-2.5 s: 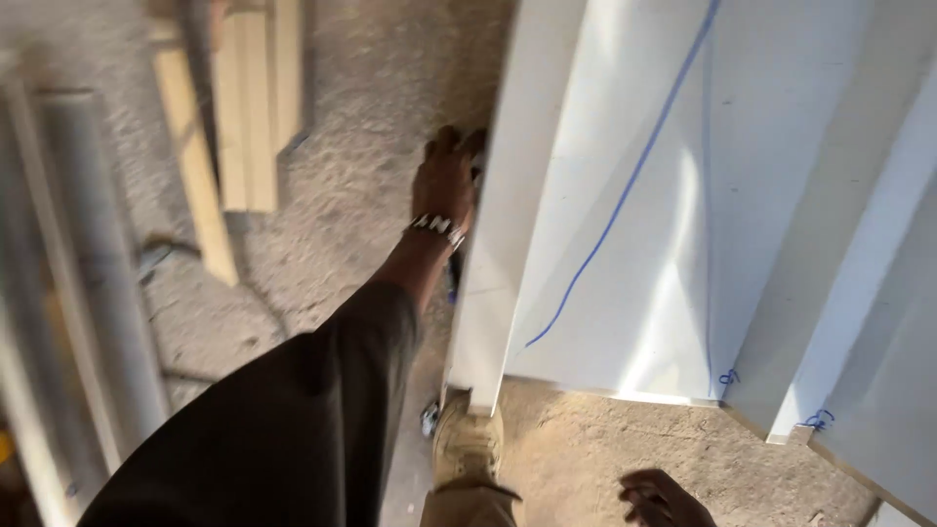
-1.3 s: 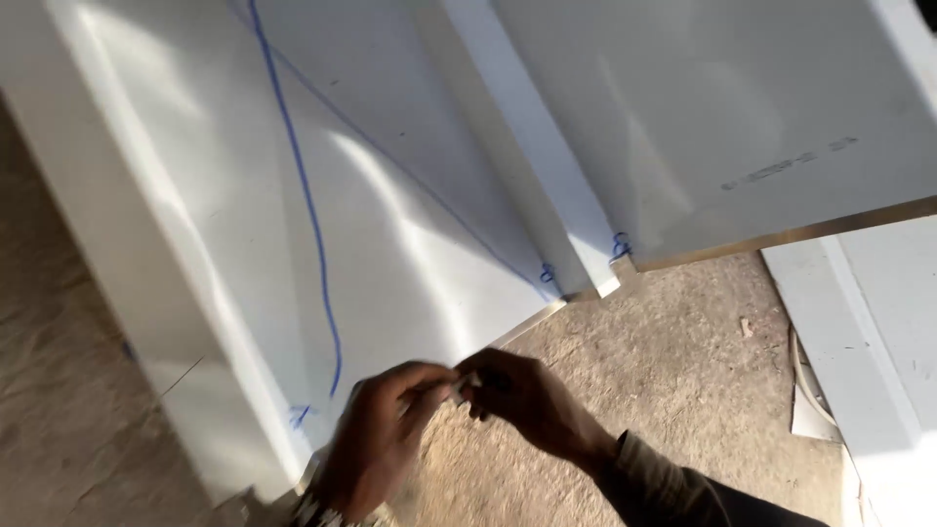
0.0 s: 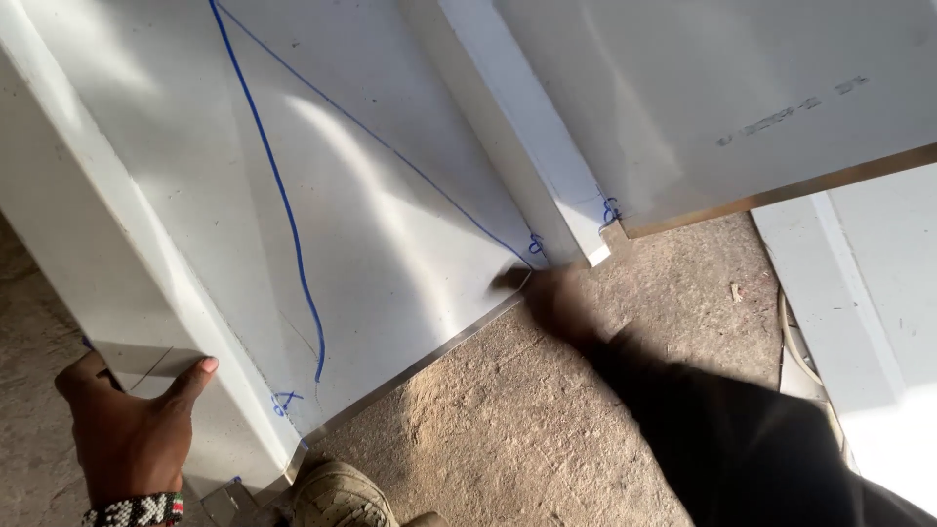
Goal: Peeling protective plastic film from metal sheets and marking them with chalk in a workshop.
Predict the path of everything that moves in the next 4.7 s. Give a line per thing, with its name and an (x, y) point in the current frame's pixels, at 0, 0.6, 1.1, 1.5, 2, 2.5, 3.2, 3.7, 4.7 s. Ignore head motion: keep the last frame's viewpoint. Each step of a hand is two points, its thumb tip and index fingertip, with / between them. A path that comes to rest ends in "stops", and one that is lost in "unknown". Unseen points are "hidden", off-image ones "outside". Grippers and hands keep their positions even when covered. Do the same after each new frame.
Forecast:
small flat metal blade: (512, 278) (557, 223) (538, 228) (523, 232) (506, 237) hidden hidden hidden (364, 347)
left hand: (212, 365)/(109, 361) (212, 370)/(112, 362) (215, 369)/(116, 361) (215, 365)/(130, 357) (204, 364)/(107, 361) (206, 365)/(109, 360) (208, 372)/(115, 369) (205, 367)/(105, 361) (203, 358)/(122, 359)
right hand: (544, 276)/(505, 261) (564, 227)/(558, 225) (535, 244)/(527, 244) (534, 246)/(536, 252) (507, 234)/(494, 218) (531, 251)/(518, 248) (606, 183)/(595, 187) (531, 251)/(523, 244) (374, 354)/(369, 362)

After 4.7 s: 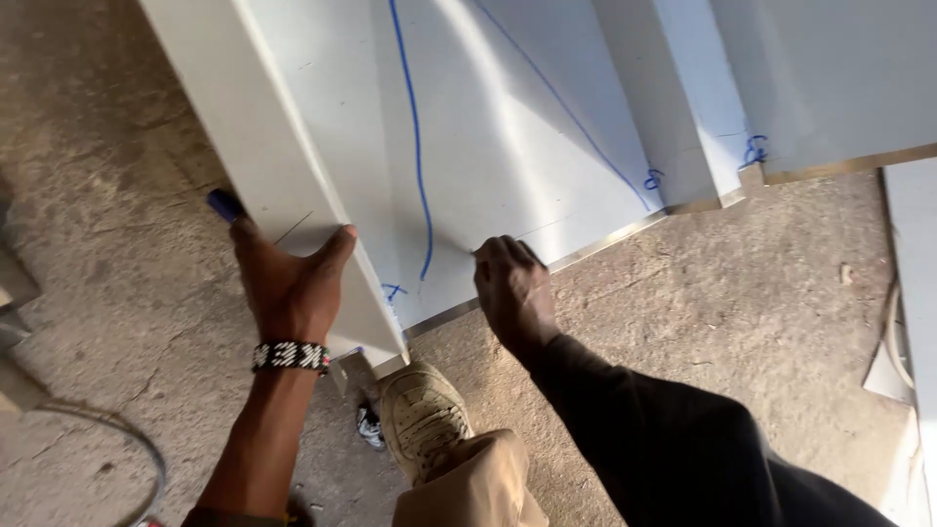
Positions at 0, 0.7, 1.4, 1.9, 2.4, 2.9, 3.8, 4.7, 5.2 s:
small flat metal blade: (474, 253) (396, 285) (342, 336) (307, 357) (269, 379) (269, 376) (304, 355) (317, 346) (318, 345)
left hand: (351, 221)/(273, 209) (336, 232)/(254, 216) (329, 252)/(276, 234) (322, 255)/(263, 232) (276, 371)/(324, 352) (318, 408)/(330, 366) (292, 431)/(306, 410) (322, 398)/(326, 386) (320, 402)/(321, 395)
right hand: (481, 262)/(477, 268) (399, 294)/(402, 284) (343, 338)/(343, 332) (468, 313)/(455, 318) (268, 374)/(262, 372) (278, 357)/(267, 380) (302, 350)/(296, 347) (307, 341)/(311, 332) (309, 342)/(312, 328)

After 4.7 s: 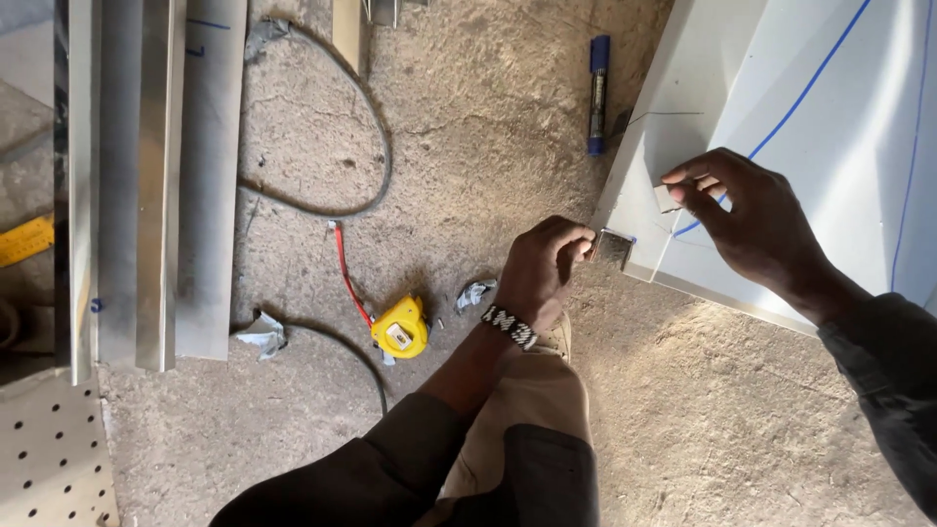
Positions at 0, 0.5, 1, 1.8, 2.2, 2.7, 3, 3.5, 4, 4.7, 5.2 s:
strip of white protective film: (725, 275) (725, 275) (725, 275) (725, 275) (586, 216) (597, 199) (618, 182) (713, 213) (790, 260) outside outside
left hand: (582, 243)/(592, 237) (587, 243)/(593, 239) (587, 237)/(585, 254) (592, 236)/(592, 236) (558, 202)/(572, 202) (562, 186)/(561, 191) (578, 176)/(580, 162) (677, 215)/(678, 215) (685, 215)/(684, 202) (824, 296)/(780, 294) (835, 425)/(824, 436)
right hand: (676, 186)/(668, 185) (673, 189)/(666, 183) (677, 190)/(670, 185) (673, 191)/(669, 182) (677, 193)/(672, 184) (678, 186)/(664, 181) (680, 185)/(667, 177) (685, 216)/(671, 199) (724, 255)/(708, 253) outside (922, 388)/(854, 372)

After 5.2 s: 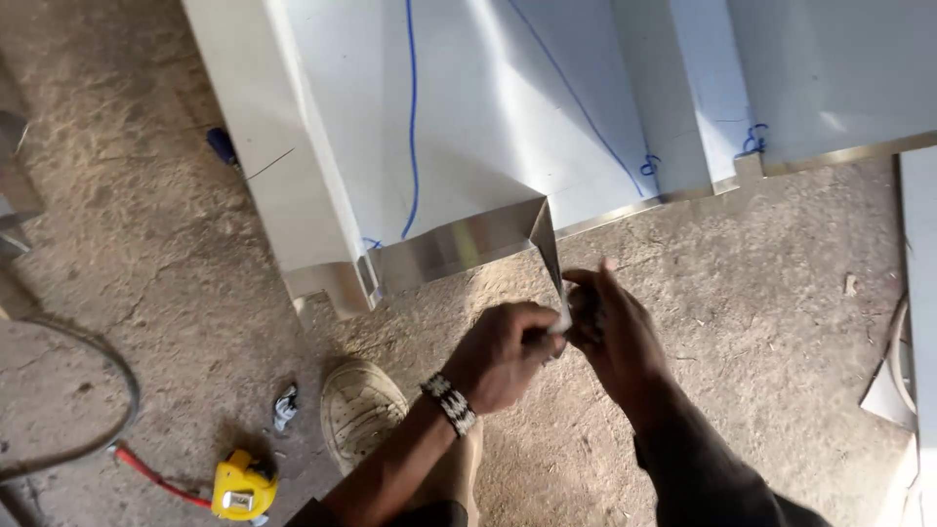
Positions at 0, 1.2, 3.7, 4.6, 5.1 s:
strip of white protective film: (553, 285) (715, 269) outside (767, 252) (681, 316)
left hand: (557, 342)/(559, 356) (725, 293)/(742, 275) outside outside outside
right hand: (602, 261)/(561, 277) (633, 390)/(625, 407) outside (828, 236)/(804, 239) (729, 351)/(692, 301)

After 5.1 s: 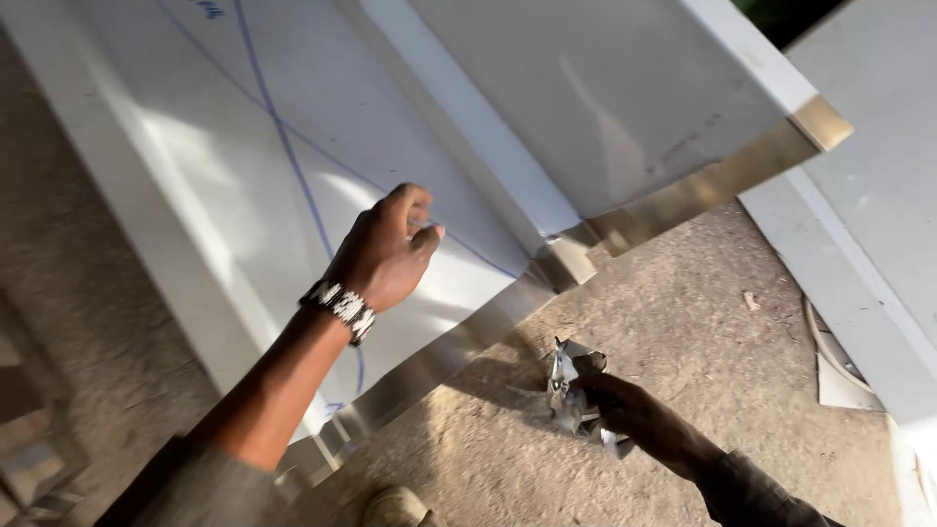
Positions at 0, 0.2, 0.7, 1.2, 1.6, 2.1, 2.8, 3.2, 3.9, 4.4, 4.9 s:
strip of white protective film: (578, 395) (516, 417) outside outside outside hidden hidden hidden hidden hidden hidden
left hand: (438, 229)/(430, 207) (325, 277)/(326, 255) unknown
right hand: (603, 421)/(571, 386) (511, 457)/(505, 416) unknown

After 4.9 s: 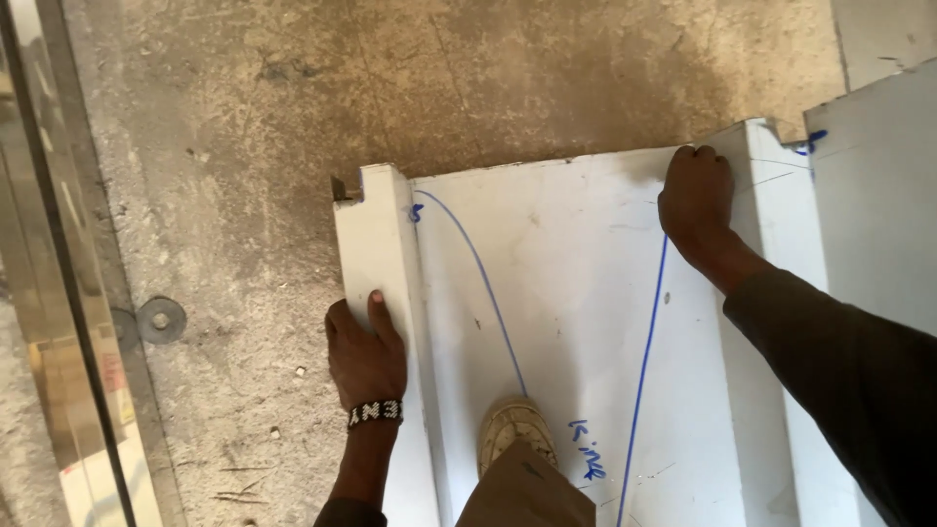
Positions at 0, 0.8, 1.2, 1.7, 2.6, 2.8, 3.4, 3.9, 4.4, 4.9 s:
small flat metal blade: hidden (406, 199) (413, 200) (355, 205) (529, 285) stops
left hand: (375, 294)/(356, 309) (369, 291)/(354, 305) (372, 291)/(356, 305) (370, 293)/(352, 306) (333, 243)/(326, 235) (329, 217)/(329, 211) (320, 224)/(329, 231) (324, 229)/(337, 223) (324, 230)/(335, 228) (316, 225)/(327, 224)
right hand: (671, 189)/(684, 176) (416, 201)/(415, 201) (418, 199)/(421, 197) (347, 202)/(351, 194) (523, 284)/(528, 278) (526, 278)/(530, 275) (527, 283)/(530, 276) stops

